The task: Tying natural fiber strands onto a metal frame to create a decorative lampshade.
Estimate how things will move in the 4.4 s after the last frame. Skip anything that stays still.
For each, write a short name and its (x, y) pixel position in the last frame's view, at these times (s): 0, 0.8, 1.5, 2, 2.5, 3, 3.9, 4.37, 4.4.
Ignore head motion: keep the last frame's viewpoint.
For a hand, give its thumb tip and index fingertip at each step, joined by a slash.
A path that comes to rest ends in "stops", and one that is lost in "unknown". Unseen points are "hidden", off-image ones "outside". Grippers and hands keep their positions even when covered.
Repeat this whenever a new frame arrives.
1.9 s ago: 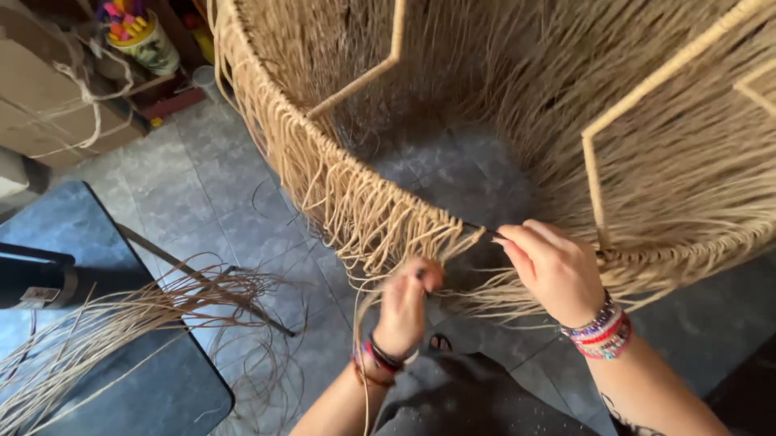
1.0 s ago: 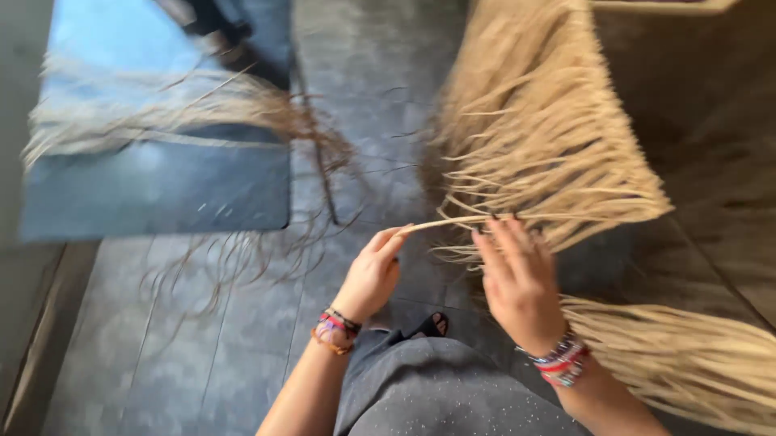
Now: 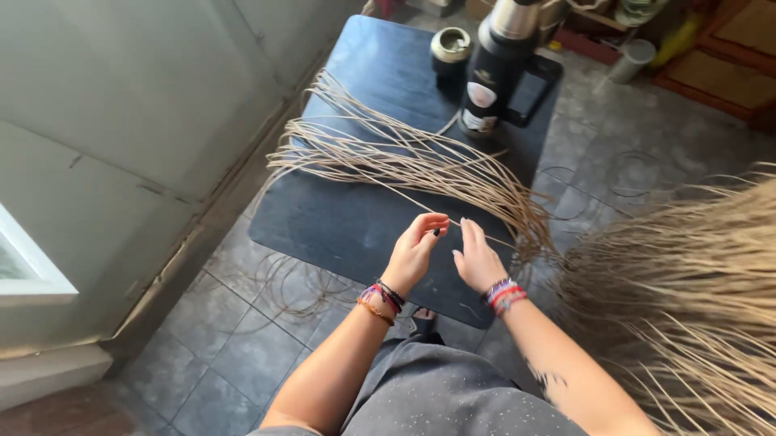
tan fiber strand: (412, 201) (485, 224) (628, 387) outside outside outside outside outside outside
left hand: (436, 232)/(448, 215) (530, 252)/(523, 267) (622, 336)/(630, 338) outside outside outside outside outside outside
right hand: (455, 253)/(461, 221) (555, 266)/(540, 259) outside outside outside outside outside outside outside

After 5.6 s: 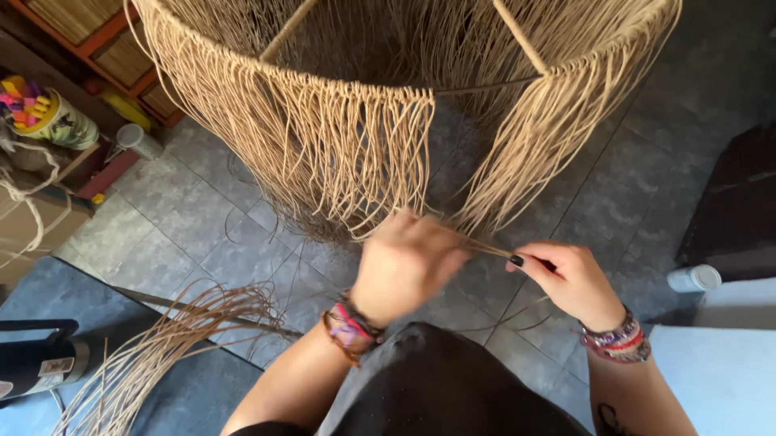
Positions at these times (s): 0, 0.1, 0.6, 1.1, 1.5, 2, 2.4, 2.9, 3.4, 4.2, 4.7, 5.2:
tan fiber strand: (485, 248) (495, 264) (482, 258) (468, 255) (465, 235) (447, 239) (444, 237) (493, 188) (485, 162) (454, 110) (487, 123) (496, 110)
left hand: (462, 254)/(456, 245) (489, 270)/(495, 237) (422, 265)/(427, 233) (417, 263)/(413, 243) (380, 247)/(377, 250) (381, 255)/(378, 246) (389, 246)/(398, 248) (471, 205)/(482, 176) (453, 171)/(454, 167) (465, 141)/(447, 108) (507, 158)/(503, 153) (493, 92)/(484, 72)
right hand: (518, 263)/(509, 260) (511, 264)/(500, 258) (545, 266)/(531, 272) (522, 261)/(512, 268) (551, 249)/(540, 250) (519, 251)/(509, 248) (490, 245)/(481, 254) (514, 195)/(507, 192) (533, 164)/(515, 162) (474, 101)/(459, 93) (501, 159)/(491, 155) (501, 127)/(495, 127)

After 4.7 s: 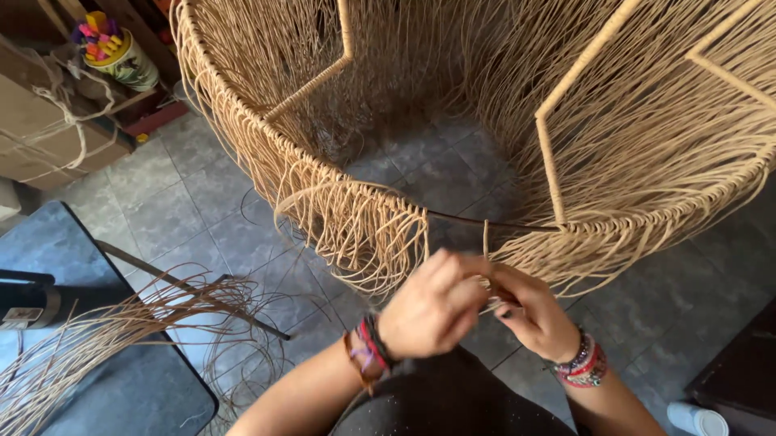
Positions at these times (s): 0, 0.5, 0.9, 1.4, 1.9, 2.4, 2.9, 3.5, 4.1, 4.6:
tan fiber strand: (486, 248) (495, 245) (489, 243) (476, 254) (471, 249) (466, 249) (462, 252) (459, 248) (444, 245) (448, 239)
left hand: (487, 305)/(486, 296) (494, 231)/(490, 209) (488, 305)/(477, 294) (472, 291)/(483, 297) (483, 303)/(489, 302) (468, 312)/(467, 317) (461, 312)/(451, 315) (466, 296)/(460, 302) (438, 269)/(434, 227) (454, 201)/(437, 202)
right hand: (491, 287)/(484, 277) (500, 258)/(493, 255) (496, 268)/(492, 270) (489, 258)/(484, 255) (485, 255)/(478, 249) (482, 256)/(473, 249) (476, 257)/(469, 249) (470, 255)/(465, 250) (451, 260)/(441, 257) (461, 265)/(458, 259)

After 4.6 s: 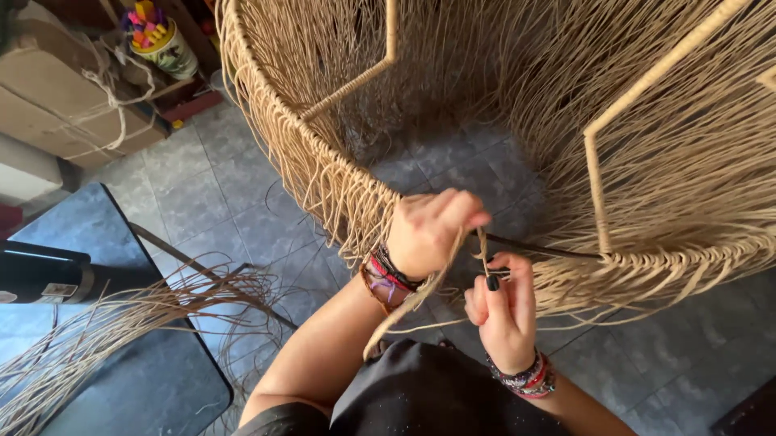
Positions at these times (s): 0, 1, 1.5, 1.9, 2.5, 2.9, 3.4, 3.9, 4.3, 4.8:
tan fiber strand: (480, 252) (476, 249) (451, 254) (433, 258) (343, 327) hidden hidden hidden hidden hidden
tan fiber strand: hidden hidden hidden hidden hidden hidden hidden (96, 355) (30, 428) (80, 356)
left hand: (491, 214)/(472, 214) (459, 211)/(463, 202) (433, 273)/(441, 297) (431, 275)/(441, 284) (304, 342)/(317, 328) (110, 417)/(102, 405) (55, 412)/(45, 400) (84, 398)/(103, 379) (50, 377)/(116, 350) outside
right hand: (491, 280)/(488, 273) (486, 285)/(476, 280) (490, 244)/(488, 218) (479, 231)/(500, 232) (373, 342)/(345, 327) (187, 408)/(151, 408) (148, 353)/(119, 345) (118, 348)/(103, 356) (30, 380)/(18, 394) (146, 332)/(134, 329)

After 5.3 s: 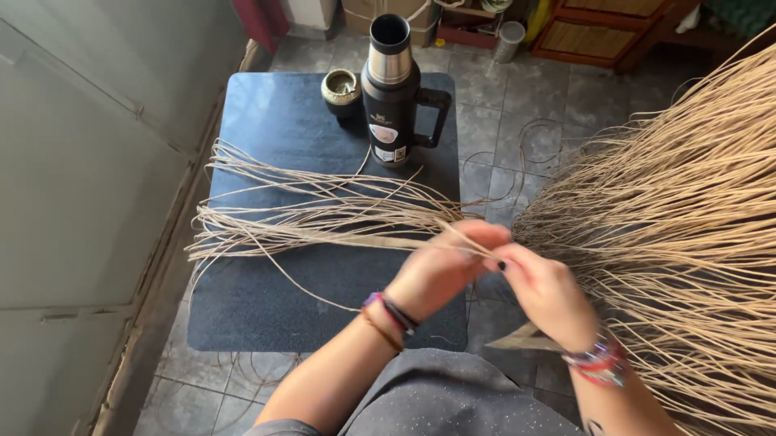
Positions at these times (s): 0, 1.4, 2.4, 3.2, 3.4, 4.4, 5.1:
tan fiber strand: (473, 245) (628, 382) (625, 357) outside outside outside outside
left hand: (473, 261)/(494, 247) (636, 332)/(639, 347) (633, 337)/(663, 337) outside outside outside outside
right hand: (512, 268)/(488, 256) (646, 427)/(627, 434) (639, 382)/(612, 369) outside outside outside outside

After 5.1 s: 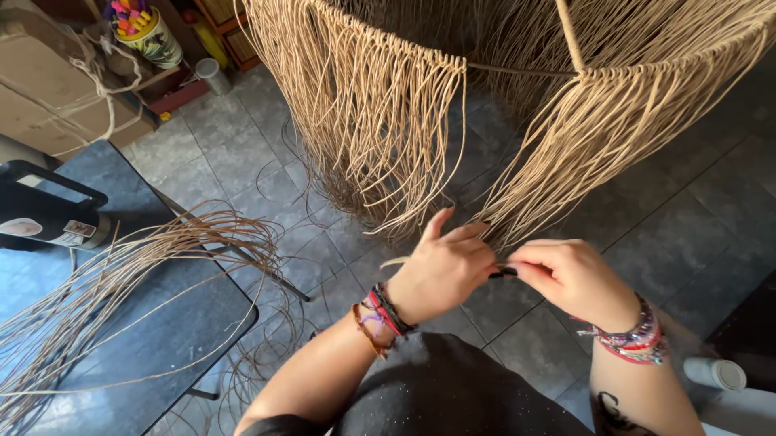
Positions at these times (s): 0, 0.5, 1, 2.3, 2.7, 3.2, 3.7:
tan fiber strand: (500, 265) (502, 254) (489, 229) (484, 73) (507, 118) (522, 107) (514, 111)
left hand: (485, 270)/(485, 266) (493, 271)/(495, 232) (486, 255)/(489, 202) (500, 140)/(487, 91) (501, 159)/(496, 170) (519, 84)/(513, 76) (485, 124)/(480, 127)
right hand: (520, 265)/(511, 267) (509, 257)/(503, 259) (500, 235)/(484, 230) (521, 71)/(510, 68) (529, 131)/(520, 115) (529, 124)/(530, 118) (522, 141)/(510, 146)

